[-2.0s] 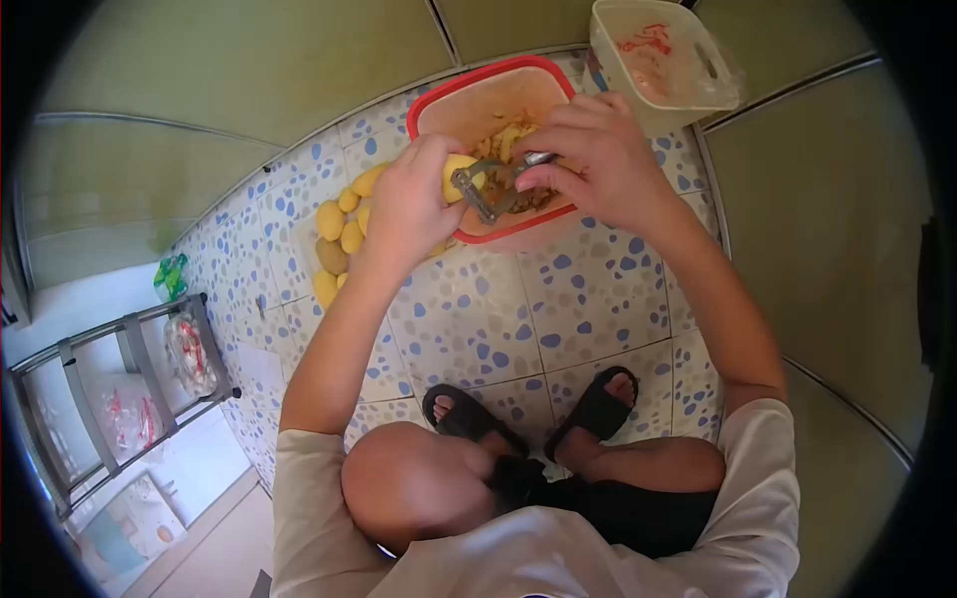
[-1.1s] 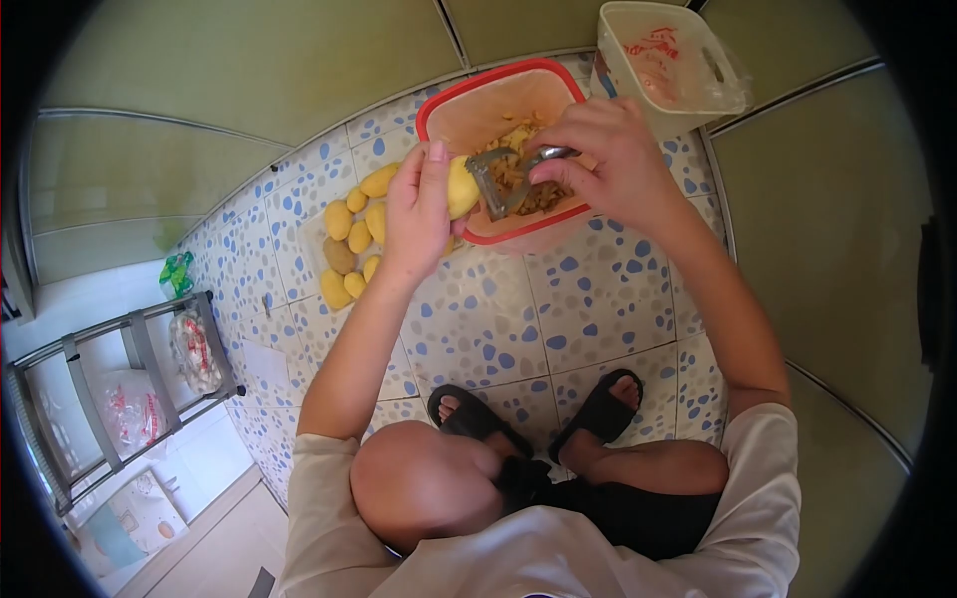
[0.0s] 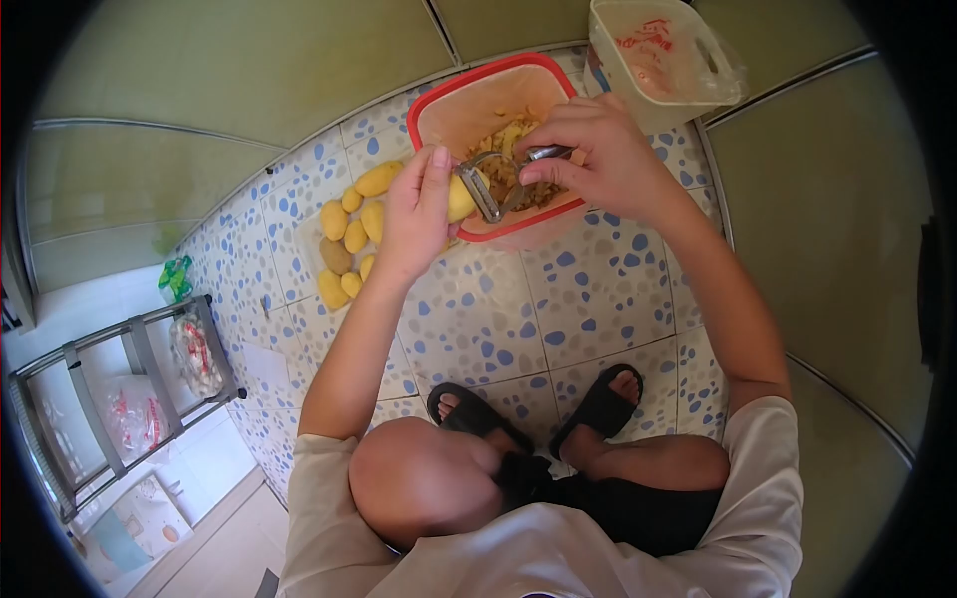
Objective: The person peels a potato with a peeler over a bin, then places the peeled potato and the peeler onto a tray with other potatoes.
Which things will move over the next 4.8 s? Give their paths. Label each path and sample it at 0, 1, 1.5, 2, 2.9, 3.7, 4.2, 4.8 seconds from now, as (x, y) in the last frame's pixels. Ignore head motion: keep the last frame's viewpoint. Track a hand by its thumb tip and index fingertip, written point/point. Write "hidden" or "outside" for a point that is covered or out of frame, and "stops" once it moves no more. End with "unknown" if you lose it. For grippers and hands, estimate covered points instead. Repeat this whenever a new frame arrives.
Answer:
metal Y-shaped peeler: (513, 172) (541, 152) (530, 155) (517, 176) (512, 178) (547, 153) (520, 174) (529, 153)
small peeled yellow potato: (465, 193) (454, 164) (458, 181) (464, 191) (460, 192) (458, 189) (463, 188) (455, 184)
left hand: (436, 148)/(463, 172) (428, 145)/(442, 136) (477, 203)/(482, 174) (480, 219)/(483, 185) (478, 216)/(459, 190) (462, 209)/(448, 169) (466, 212)/(458, 169) (471, 205)/(453, 170)
right hand: (529, 175)/(533, 150) (549, 158)/(551, 133) (544, 159)/(541, 134) (533, 184)/(533, 157) (528, 180)/(533, 148) (559, 160)/(567, 136) (532, 183)/(539, 158) (539, 162)/(547, 141)

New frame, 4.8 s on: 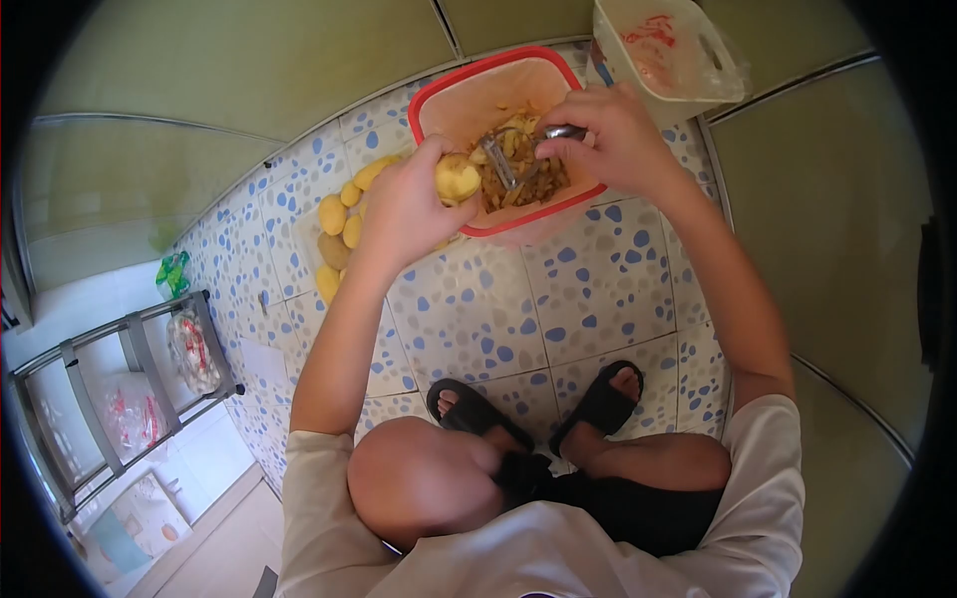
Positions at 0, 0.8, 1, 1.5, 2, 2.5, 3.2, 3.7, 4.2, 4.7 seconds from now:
metal Y-shaped peeler: (532, 147) (526, 146) (508, 164) (574, 120) (514, 166) (519, 160) (561, 133) (548, 134) (508, 164) (557, 127)
small peeled yellow potato: (456, 178) (464, 173) (472, 176) (445, 177) (470, 175) (478, 173) (456, 170) (464, 179) (476, 174) (452, 173)
left hand: (473, 199)/(455, 164) (470, 201)/(457, 169) (476, 203)/(468, 168) (455, 197)/(448, 164) (474, 199)/(468, 161) (481, 193)/(477, 147) (462, 194)/(451, 150) (469, 195)/(457, 155) (470, 197)/(462, 155) (454, 196)/(442, 156)
right hand: (542, 156)/(551, 134) (534, 156)/(540, 129) (525, 171)/(529, 143) (571, 125)/(579, 108) (527, 174)/(534, 148) (534, 168)/(539, 138) (570, 144)/(578, 122) (549, 145)/(559, 124) (526, 172)/(534, 144) (569, 132)/(575, 112)

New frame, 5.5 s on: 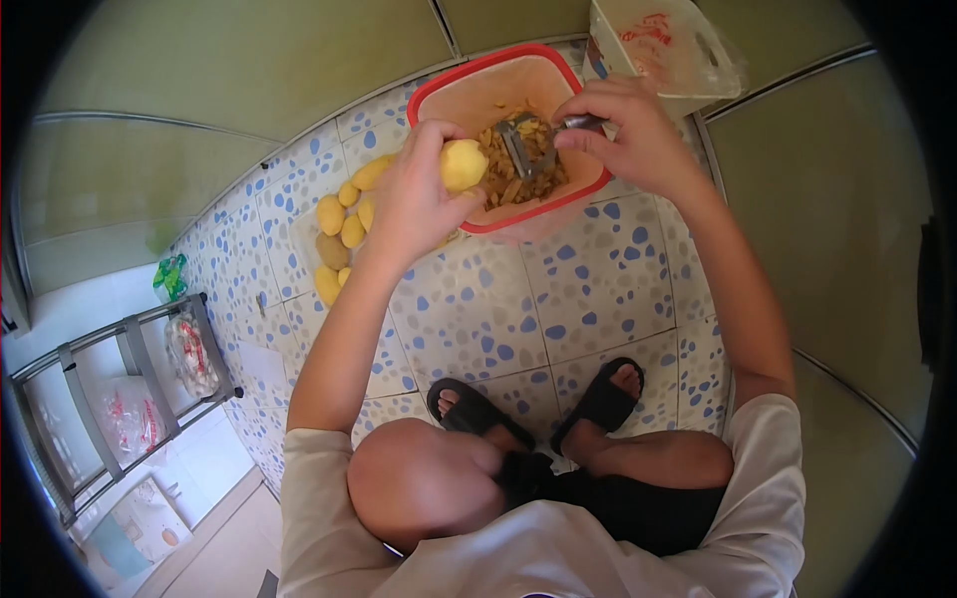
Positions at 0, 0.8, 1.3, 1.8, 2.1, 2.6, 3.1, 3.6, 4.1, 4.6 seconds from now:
metal Y-shaped peeler: (549, 135) (557, 139) (566, 129) (541, 152) (526, 168) (533, 160) (529, 159) (550, 117) (549, 111) (542, 127)
small peeled yellow potato: (462, 164) (463, 185) (462, 191) (454, 175) (470, 185) (473, 180) (467, 166) (461, 156) (464, 158) (466, 136)
left hand: (475, 186)/(460, 144) (491, 201)/(485, 177) (474, 202)/(481, 168) (434, 135)/(461, 153) (447, 140)/(465, 163) (457, 136)/(478, 149) (445, 135)/(482, 143) (431, 138)/(472, 122) (470, 165)/(463, 115) (463, 135)/(461, 116)
right hand: (558, 145)/(566, 122) (566, 145)/(571, 123) (571, 139)/(573, 117) (559, 160)/(556, 131) (546, 166)/(546, 140) (551, 166)/(554, 139) (543, 163)/(548, 137) (558, 125)/(571, 103) (553, 123)/(567, 105) (549, 139)/(562, 117)

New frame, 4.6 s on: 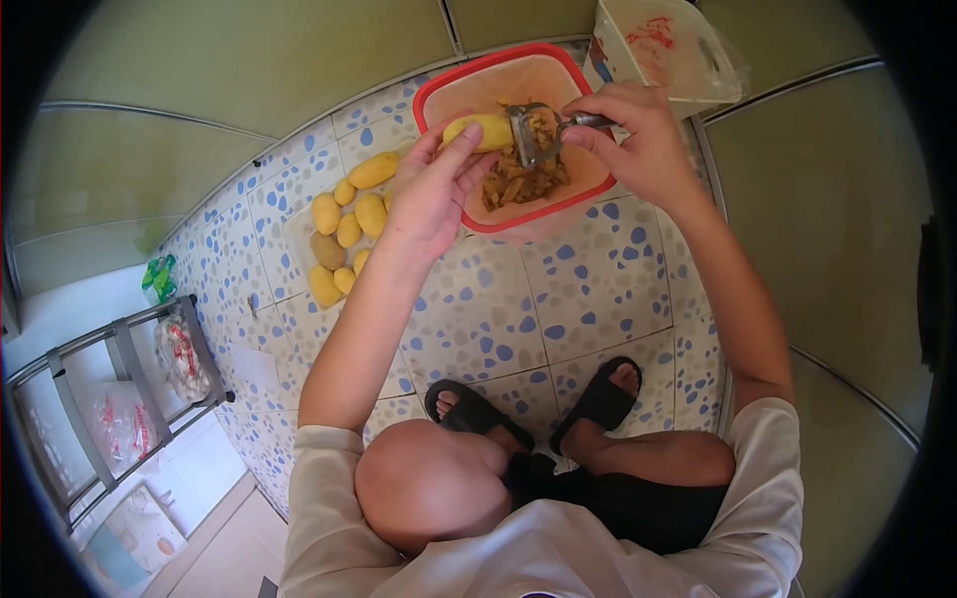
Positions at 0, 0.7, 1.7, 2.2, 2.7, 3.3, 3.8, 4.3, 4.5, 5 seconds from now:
metal Y-shaped peeler: (556, 127) (538, 144) (563, 112) (550, 135) (553, 146) (468, 136) (503, 126) (520, 114) (522, 115) (519, 132)
small peeled yellow potato: (480, 133) (492, 150) (366, 137) (302, 287) (295, 246) stops
large brown-skinned potato: (327, 250) (327, 250) (327, 250) (327, 250) (327, 250) (324, 242) (319, 241) (351, 148) (449, 129) (481, 125)
left hand: (477, 133)/(472, 113) (501, 171)/(485, 124) (329, 143)/(370, 124) (309, 283)/(290, 284) (301, 242)/(286, 243) (335, 244)/(309, 232) (341, 256)/(306, 225) (307, 121)/(366, 102) (411, 97)/(469, 96) (447, 102)/(491, 110)
right hand: (564, 140)/(576, 118) (557, 146)/(561, 125) (570, 120)/(577, 101) (561, 143)/(563, 122) (560, 154)/(566, 129) (476, 140)/(482, 114) (518, 132)/(518, 102) (539, 122)/(538, 83) (544, 126)/(544, 84) (531, 143)/(532, 108)

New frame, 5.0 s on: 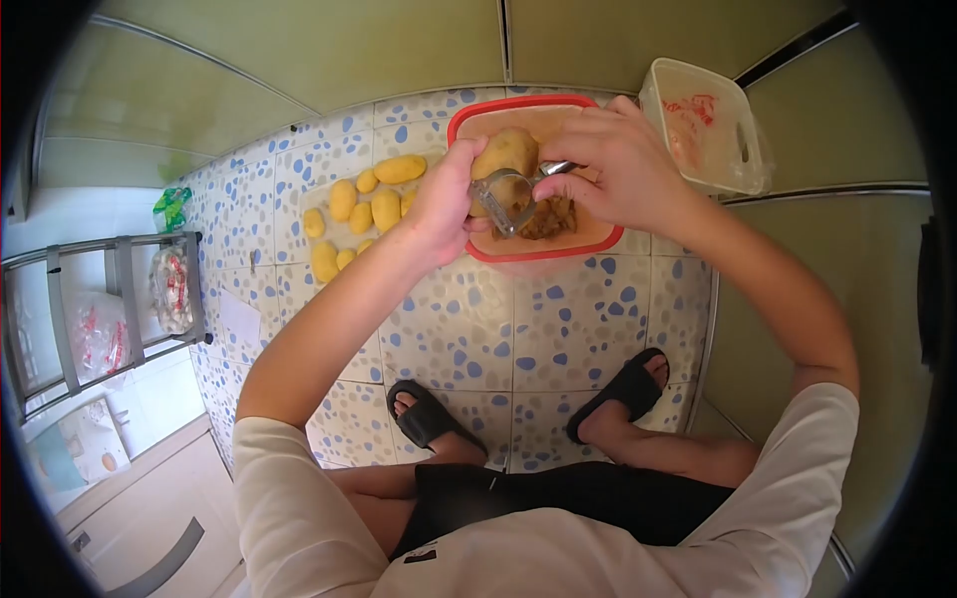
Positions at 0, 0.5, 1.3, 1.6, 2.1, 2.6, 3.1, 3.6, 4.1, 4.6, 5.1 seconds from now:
metal Y-shaped peeler: (532, 184) (591, 137) (516, 185) (516, 178) (580, 118) (514, 173) (592, 122) (534, 176) (513, 194) (565, 131) (574, 126)
large brown-skinned potato: (504, 164) (468, 195) (488, 176) (489, 175) (453, 166) (485, 174) (469, 188) (473, 174) (489, 180) (459, 180) (464, 182)
left hand: (478, 137)/(516, 154) (450, 153)/(496, 167) (474, 142)/(514, 170) (480, 132)/(513, 164) (434, 131)/(483, 151) (473, 127)/(504, 160) (455, 142)/(500, 170) (461, 135)/(497, 160) (475, 146)/(500, 176) (447, 148)/(472, 175) (450, 145)/(477, 176)
right hand: (539, 197)/(551, 164) (593, 144)/(605, 128) (530, 196)/(524, 158) (529, 187)/(518, 149) (586, 127)/(599, 112) (525, 183)/(507, 138) (599, 130)/(610, 117) (547, 189)/(552, 153) (534, 208)/(539, 167) (589, 139)/(591, 117) (590, 132)/(587, 117)

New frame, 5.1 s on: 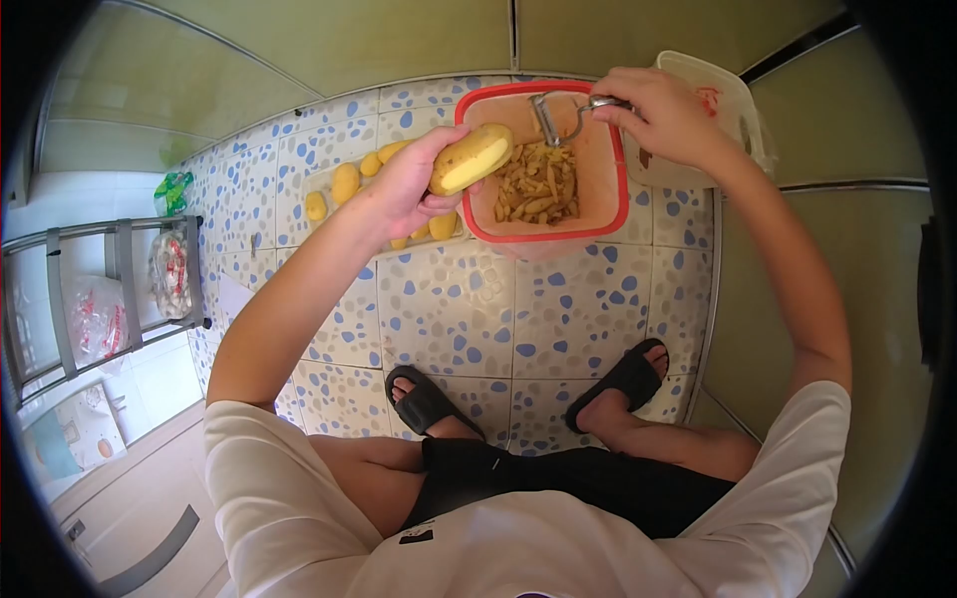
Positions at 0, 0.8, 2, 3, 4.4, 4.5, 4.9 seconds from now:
metal Y-shaped peeler: (580, 109) (518, 163) (560, 131) (564, 120) (586, 113) (559, 135) (518, 168)
large brown-skinned potato: (471, 158) (492, 153) (482, 153) (473, 150) (470, 156) (479, 159) (495, 158)
left hand: (458, 124)/(484, 155) (480, 123)/(503, 157) (474, 118)/(499, 144) (460, 112)/(491, 145) (448, 124)/(485, 155) (461, 126)/(499, 155) (477, 121)/(512, 160)
right hand: (597, 115)/(593, 101) (539, 166)/(536, 138) (578, 136)/(578, 115) (584, 125)/(587, 105) (604, 122)/(607, 106) (578, 140)/(579, 118) (540, 169)/(548, 145)

